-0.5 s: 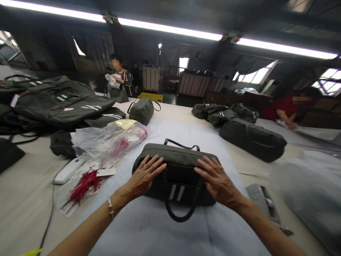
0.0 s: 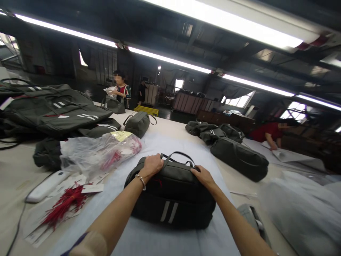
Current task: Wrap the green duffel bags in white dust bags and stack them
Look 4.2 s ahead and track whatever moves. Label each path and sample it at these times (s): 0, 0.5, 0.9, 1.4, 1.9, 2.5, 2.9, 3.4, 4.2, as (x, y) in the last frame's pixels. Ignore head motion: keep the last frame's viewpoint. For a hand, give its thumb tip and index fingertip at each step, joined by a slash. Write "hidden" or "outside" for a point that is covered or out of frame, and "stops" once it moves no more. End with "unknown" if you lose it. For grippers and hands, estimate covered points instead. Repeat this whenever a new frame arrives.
green duffel bag with white stripes: (172, 193) (171, 194) (169, 196) (167, 194) (167, 195) (168, 195) (169, 197) (167, 194) (166, 213)
left hand: (165, 160)/(161, 159) (163, 156)/(162, 157) (168, 160)/(166, 163) (164, 158)/(165, 152) (171, 164)/(169, 161) (171, 163)/(167, 165) (168, 161)/(168, 157) (134, 169)/(140, 163) (148, 169)/(148, 154)
right hand: (193, 168)/(194, 167) (196, 161)/(194, 163) (190, 162)/(191, 164) (172, 215)/(170, 200) (171, 224)/(171, 210) (177, 219)/(178, 203) (220, 197)/(225, 191) (216, 181)/(207, 178) (234, 198)/(234, 188)

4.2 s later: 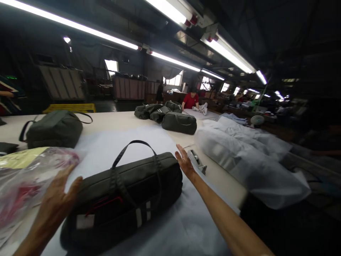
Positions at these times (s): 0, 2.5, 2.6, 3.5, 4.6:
green duffel bag with white stripes: (125, 201) hidden hidden (126, 199) (138, 204)
white dust bag sheet: (128, 153) (134, 150) (134, 145) (126, 158) (109, 172)
right hand: (175, 152)/(175, 146) (142, 132)/(142, 133) (143, 133)/(143, 135) (164, 149)/(159, 150) (169, 161)/(167, 159)

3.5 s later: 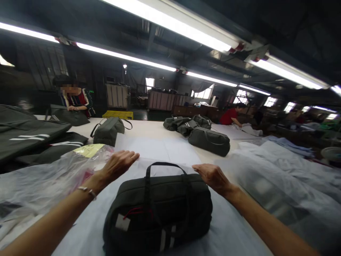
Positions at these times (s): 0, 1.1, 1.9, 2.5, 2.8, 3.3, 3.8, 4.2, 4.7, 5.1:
green duffel bag with white stripes: (159, 212) (167, 222) (164, 216) (162, 215) (161, 215) (157, 216) (158, 221) (158, 221) (158, 221) (164, 220)
white dust bag sheet: (163, 171) (150, 180) (160, 173) (164, 171) (169, 174) (166, 173) (165, 174) (154, 203) (162, 197) (164, 186)
left hand: (133, 158)/(137, 161) (186, 209)/(188, 194) (162, 196)/(169, 184) unknown
right hand: (198, 170)/(193, 170) (203, 186)/(201, 183) (206, 190)/(205, 187) (199, 184)/(197, 181) (200, 197)/(195, 193) (200, 209)/(194, 203) (204, 210)/(198, 205) (210, 214)/(202, 207) (207, 208)/(199, 204) (210, 212)/(203, 205)

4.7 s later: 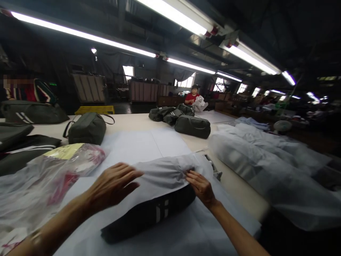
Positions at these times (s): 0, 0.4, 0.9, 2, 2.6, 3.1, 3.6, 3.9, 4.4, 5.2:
green duffel bag with white stripes: (152, 205) (155, 201) (158, 197) (160, 182) (159, 181) (158, 179) (158, 185) (156, 192) (150, 198) (148, 201)
white dust bag sheet: (152, 181) (153, 172) (162, 170) (168, 167) (164, 173) (171, 166) (168, 165) (165, 167) (167, 169) (165, 240)
right hand: (191, 182)/(185, 180) (194, 185)/(188, 181) (200, 154)/(207, 144) (194, 146)/(197, 151) (189, 150)/(192, 151) (195, 149)/(196, 145) (202, 155)/(202, 150) (210, 149)/(210, 149) outside outside

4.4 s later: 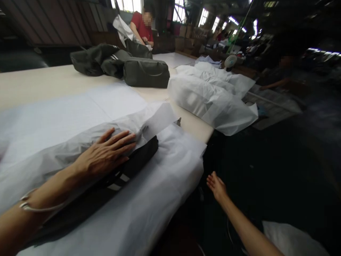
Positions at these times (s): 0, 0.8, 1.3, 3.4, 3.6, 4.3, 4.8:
green duffel bag with white stripes: (96, 178) (92, 182) (90, 183) (119, 177) (101, 177) stops
white dust bag sheet: (96, 142) (114, 216) (115, 229) (83, 181) (98, 185) (54, 212) (37, 193)
left hand: (128, 157)/(137, 146) (129, 157)/(137, 144) (129, 155)/(135, 143) (90, 150)/(98, 149) outside outside unknown
right hand: (212, 169)/(212, 174) (190, 210)/(188, 207) (190, 216)/(187, 212) (102, 106)/(106, 110) (116, 110)/(117, 110) unknown

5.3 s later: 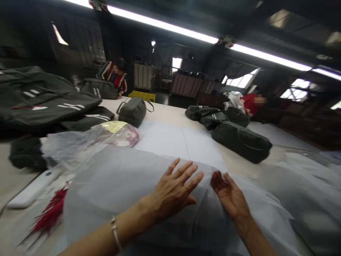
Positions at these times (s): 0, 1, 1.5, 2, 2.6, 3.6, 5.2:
green duffel bag with white stripes: (170, 213) (185, 203) (185, 203) (183, 209) (176, 208) (180, 198) (190, 246)
white dust bag sheet: (165, 199) (189, 192) (188, 194) (185, 198) (177, 198) (198, 201) (201, 235)
left hand: (194, 195)/(199, 170) (205, 170)/(198, 170) (208, 172)/(201, 173) (205, 170)/(200, 172) (217, 202)/(209, 177) (203, 182)/(203, 179) (225, 229)/(221, 214)
right hand: (221, 175)/(221, 173) (255, 182)/(261, 177) (268, 190)/(267, 186) (217, 197)/(212, 176) (213, 186)/(207, 181) (268, 215)/(272, 222) (290, 243)/(289, 244)

